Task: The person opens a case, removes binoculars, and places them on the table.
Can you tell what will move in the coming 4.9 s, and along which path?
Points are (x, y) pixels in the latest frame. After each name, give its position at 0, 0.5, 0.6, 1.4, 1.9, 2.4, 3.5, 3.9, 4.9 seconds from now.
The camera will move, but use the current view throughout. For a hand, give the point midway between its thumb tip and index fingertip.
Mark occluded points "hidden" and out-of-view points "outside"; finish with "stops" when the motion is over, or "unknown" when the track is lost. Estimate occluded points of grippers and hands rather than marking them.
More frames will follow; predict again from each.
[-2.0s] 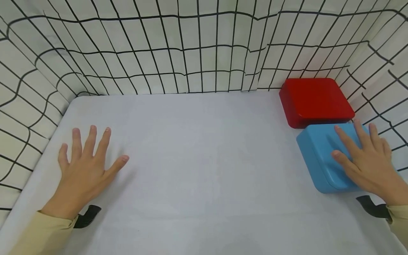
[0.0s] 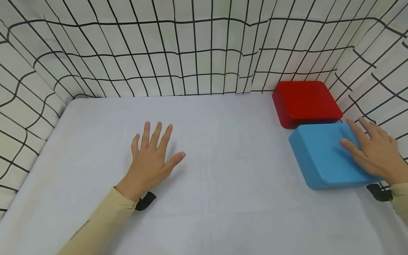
light blue case lid: (342, 153) (342, 153) (342, 153) (341, 152) (338, 153) (328, 155) (307, 159) (298, 162) (293, 164)
light blue case base: (336, 159) (336, 159) (336, 159) (336, 159) (332, 160) (323, 161) (303, 166) (294, 168) (290, 170)
right hand: (337, 128) (338, 130) (338, 131) (337, 135) (332, 136) (325, 138) (308, 143) (299, 145) (297, 145)

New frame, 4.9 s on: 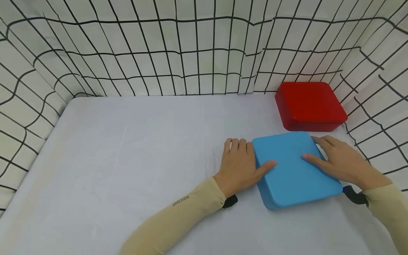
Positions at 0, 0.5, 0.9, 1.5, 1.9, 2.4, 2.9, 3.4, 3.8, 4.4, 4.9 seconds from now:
light blue case lid: (296, 167) (296, 167) (293, 168) (280, 171) (270, 172) (256, 172) (243, 173) (230, 174) (222, 174) (208, 171) (196, 169)
light blue case base: (293, 174) (292, 174) (290, 174) (277, 177) (267, 178) (254, 178) (241, 179) (229, 179) (221, 180) (207, 177) (196, 174)
left hand: (252, 158) (252, 159) (250, 160) (236, 161) (226, 163) (212, 164) (200, 164) (188, 164) (180, 164) (167, 162) (158, 159)
right hand: (300, 148) (299, 150) (297, 150) (287, 152) (276, 153) (263, 155) (252, 157) (242, 156) (234, 156) (222, 155) (212, 152)

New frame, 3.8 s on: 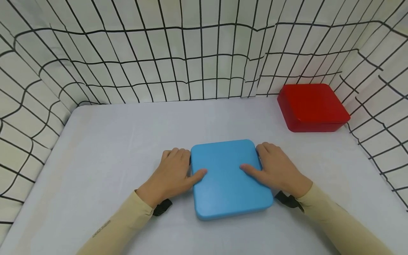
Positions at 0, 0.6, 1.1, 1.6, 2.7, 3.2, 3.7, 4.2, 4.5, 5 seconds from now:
light blue case lid: (231, 177) (217, 175) (205, 173) (194, 171) (179, 166) (171, 163) (168, 161) (165, 159) stops
light blue case base: (230, 183) (217, 180) (205, 178) (195, 176) (180, 172) (173, 169) (169, 167) (166, 165) stops
left hand: (189, 169) (176, 167) (166, 164) (157, 161) (145, 155) (140, 153) (137, 151) (133, 148) stops
right hand: (242, 158) (230, 158) (220, 155) (211, 154) (196, 150) (189, 148) (186, 145) (183, 144) stops

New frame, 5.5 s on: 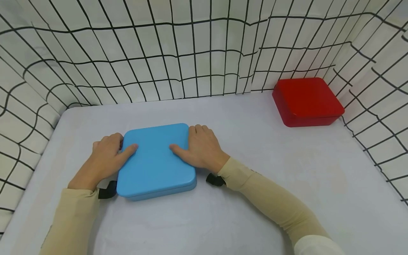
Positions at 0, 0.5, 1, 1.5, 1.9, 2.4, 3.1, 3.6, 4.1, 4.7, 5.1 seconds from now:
light blue case lid: (157, 159) (154, 158) (154, 158) (152, 157) (149, 157) stops
light blue case base: (159, 165) (156, 165) (156, 164) (154, 164) (150, 164) stops
left hand: (123, 147) (120, 146) (120, 146) (118, 146) (114, 145) (114, 144) (112, 145) (112, 146) (111, 146) (109, 144) (110, 143)
right hand: (176, 142) (173, 142) (173, 142) (171, 141) (168, 141) (168, 141) (168, 141) (168, 142) (168, 145) (170, 136) (173, 132)

